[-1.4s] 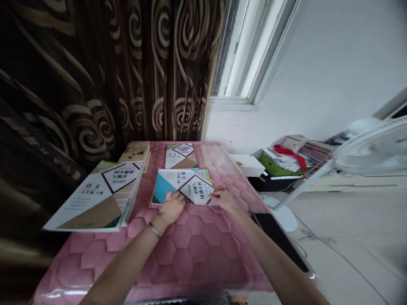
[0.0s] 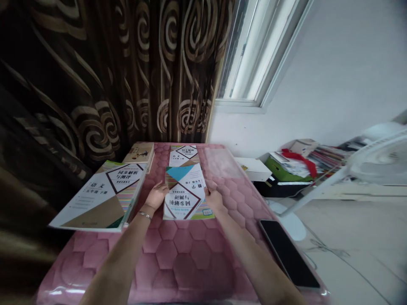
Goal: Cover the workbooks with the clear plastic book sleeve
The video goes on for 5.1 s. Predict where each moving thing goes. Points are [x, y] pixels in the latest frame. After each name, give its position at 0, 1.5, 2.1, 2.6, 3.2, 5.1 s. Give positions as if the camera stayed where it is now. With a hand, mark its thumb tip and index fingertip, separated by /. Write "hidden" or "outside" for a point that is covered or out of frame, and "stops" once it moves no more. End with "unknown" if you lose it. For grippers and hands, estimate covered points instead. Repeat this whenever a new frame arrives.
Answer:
left hand: [166, 192]/[170, 194] [170, 203]/[172, 192] [178, 217]/[181, 216] [169, 214]/[171, 215] [162, 213]/[162, 217] [163, 171]/[169, 169]
right hand: [206, 188]/[205, 193] [198, 207]/[194, 197] [182, 218]/[181, 215] [200, 213]/[198, 214] [209, 213]/[205, 213] unknown

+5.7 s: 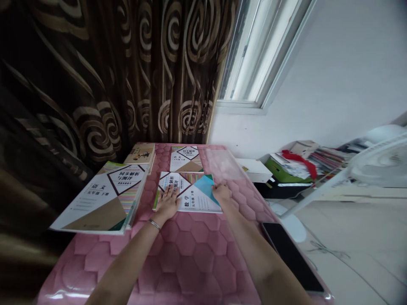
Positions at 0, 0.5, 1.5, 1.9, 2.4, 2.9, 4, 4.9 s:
blue and white math workbook: [188, 191] [187, 191] [187, 191] [187, 191] [186, 191] [179, 206] [189, 202] [191, 176]
left hand: [179, 199]/[178, 188] [178, 211]/[183, 212] [151, 208]/[160, 209] [153, 211]/[163, 209] [200, 214]/[204, 215] unknown
right hand: [214, 186]/[216, 186] [182, 213]/[180, 211] [220, 213]/[215, 212] [224, 213]/[215, 212] [209, 201]/[203, 206] [209, 206]/[207, 207] unknown

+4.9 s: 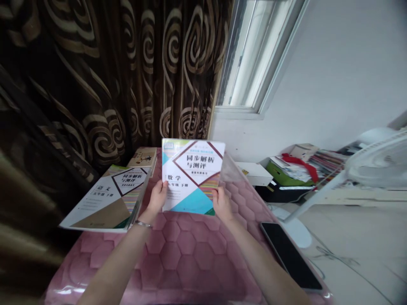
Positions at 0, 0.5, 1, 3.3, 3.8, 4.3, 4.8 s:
blue and white math workbook: [191, 177] [188, 188] [152, 179] [114, 198] [114, 195] stops
left hand: [166, 181]/[168, 185] [168, 183]/[168, 188] [131, 169]/[131, 175] [103, 194]/[99, 201] [114, 192]/[116, 180] [178, 206]/[176, 196] [178, 207]/[176, 197]
right hand: [212, 191]/[210, 192] [210, 187]/[207, 191] [178, 178]/[175, 183] [138, 201]/[137, 202] [158, 206]/[156, 201] [208, 199]/[202, 198] [223, 181]/[224, 183]

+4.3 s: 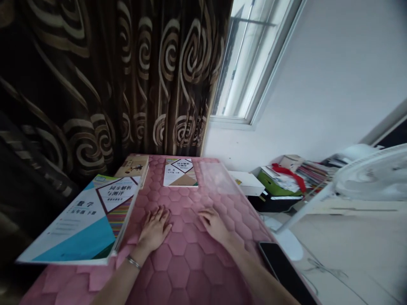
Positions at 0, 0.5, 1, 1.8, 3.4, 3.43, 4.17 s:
clear plastic book sleeve: [218, 178] [218, 178] [224, 178] [172, 236] [205, 253] [205, 253] [180, 250]
left hand: [169, 224]/[168, 212] [170, 225]/[168, 212] [169, 224]/[168, 212] [159, 214]/[159, 214] [198, 253]/[198, 233] [198, 254]/[197, 233] [169, 245]/[168, 226]
right hand: [203, 215]/[196, 214] [218, 194]/[219, 195] [235, 185]/[232, 184] outside/[169, 303] [234, 223]/[234, 225] [233, 223]/[234, 223] [214, 205]/[212, 205]

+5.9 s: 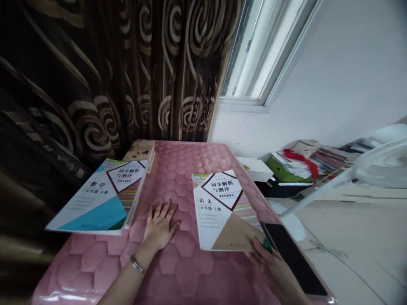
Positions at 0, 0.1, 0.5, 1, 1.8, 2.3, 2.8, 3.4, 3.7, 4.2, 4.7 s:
tan and white Chinese workbook: [224, 210] [223, 213] [222, 219] stops
left hand: [178, 222]/[176, 206] [177, 222]/[176, 206] [178, 221]/[178, 207] [198, 251]/[196, 217] [200, 255]/[198, 219] [202, 252]/[196, 217] [202, 248]/[197, 217] [201, 249]/[198, 218] [200, 250]/[198, 218] [201, 249]/[197, 217] [203, 248]/[197, 218]

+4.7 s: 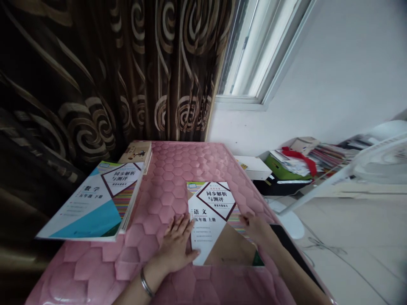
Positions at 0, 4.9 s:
tan and white Chinese workbook: [219, 221] [196, 247]
left hand: [199, 252]/[194, 221] [153, 217]/[155, 213]
right hand: [240, 216]/[242, 221] [225, 215]/[220, 209]

